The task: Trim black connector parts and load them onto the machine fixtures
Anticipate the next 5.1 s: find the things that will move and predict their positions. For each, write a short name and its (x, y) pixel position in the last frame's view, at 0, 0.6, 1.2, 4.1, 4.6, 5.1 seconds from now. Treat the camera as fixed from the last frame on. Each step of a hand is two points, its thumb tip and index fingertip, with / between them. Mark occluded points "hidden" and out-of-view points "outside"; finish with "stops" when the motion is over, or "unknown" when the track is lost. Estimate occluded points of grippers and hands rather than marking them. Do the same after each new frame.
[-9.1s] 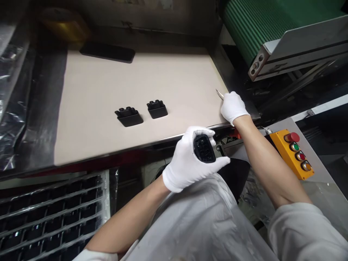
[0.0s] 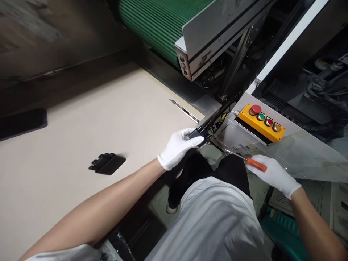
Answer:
black connector part: (198, 135) (202, 144) (206, 151) hidden hidden hidden
orange-handled metal file: (247, 160) (240, 176) (250, 166) hidden hidden hidden
left hand: (207, 139)/(203, 135) (197, 159)/(196, 158) (213, 156)/(210, 151) unknown
right hand: (247, 166)/(248, 168) (245, 180)/(253, 185) (248, 171)/(261, 178) unknown

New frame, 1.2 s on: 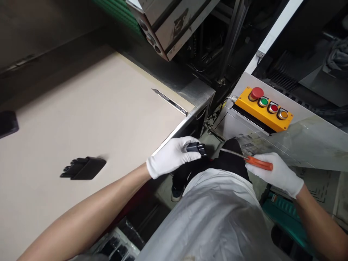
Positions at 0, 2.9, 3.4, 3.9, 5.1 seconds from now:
orange-handled metal file: (249, 159) hidden hidden hidden (206, 170)

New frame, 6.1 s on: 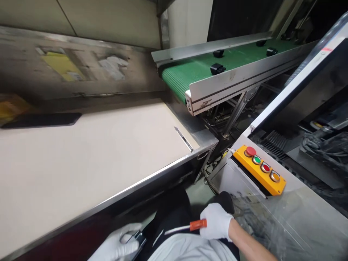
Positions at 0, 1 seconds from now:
orange-handled metal file: (189, 227) (206, 163)
right hand: (203, 230)/(206, 229) (207, 148)/(214, 142)

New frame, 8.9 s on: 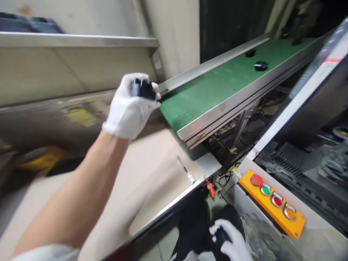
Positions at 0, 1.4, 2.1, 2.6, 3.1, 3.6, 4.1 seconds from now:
black connector part: (221, 238) (228, 251) (206, 238) outside outside (209, 256) (210, 259)
black connector part: (144, 89) (210, 248) (193, 243) outside (198, 260) (196, 254) (196, 257)
left hand: (164, 100)/(153, 84) (216, 252)/(214, 229) (195, 253)/(199, 217) outside/(187, 227) outside/(194, 225) (202, 248)/(190, 234) (201, 255)/(189, 255)
right hand: (218, 242)/(212, 228) (222, 251)/(222, 231) (203, 244)/(207, 222) outside/(214, 231) outside/(224, 234) (208, 254)/(204, 242) (210, 256)/(203, 246)

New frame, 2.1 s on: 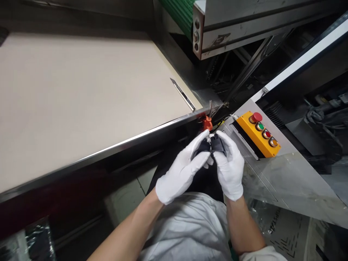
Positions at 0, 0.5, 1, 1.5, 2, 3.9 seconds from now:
black connector part: (217, 145) (229, 158) (237, 158) (218, 157) (219, 159) (202, 211)
black connector part: (203, 148) (201, 158) (212, 157) (206, 155) (206, 158) (179, 172)
left hand: (209, 152)/(209, 131) (215, 163)/(203, 129) (222, 160)/(210, 129) (211, 154)/(203, 138) (209, 158)/(201, 154) (182, 175)/(188, 169)
right hand: (213, 150)/(219, 134) (219, 161)/(232, 135) (222, 161)/(242, 138) (214, 159)/(219, 144) (215, 161)/(218, 147) (189, 218)/(187, 213)

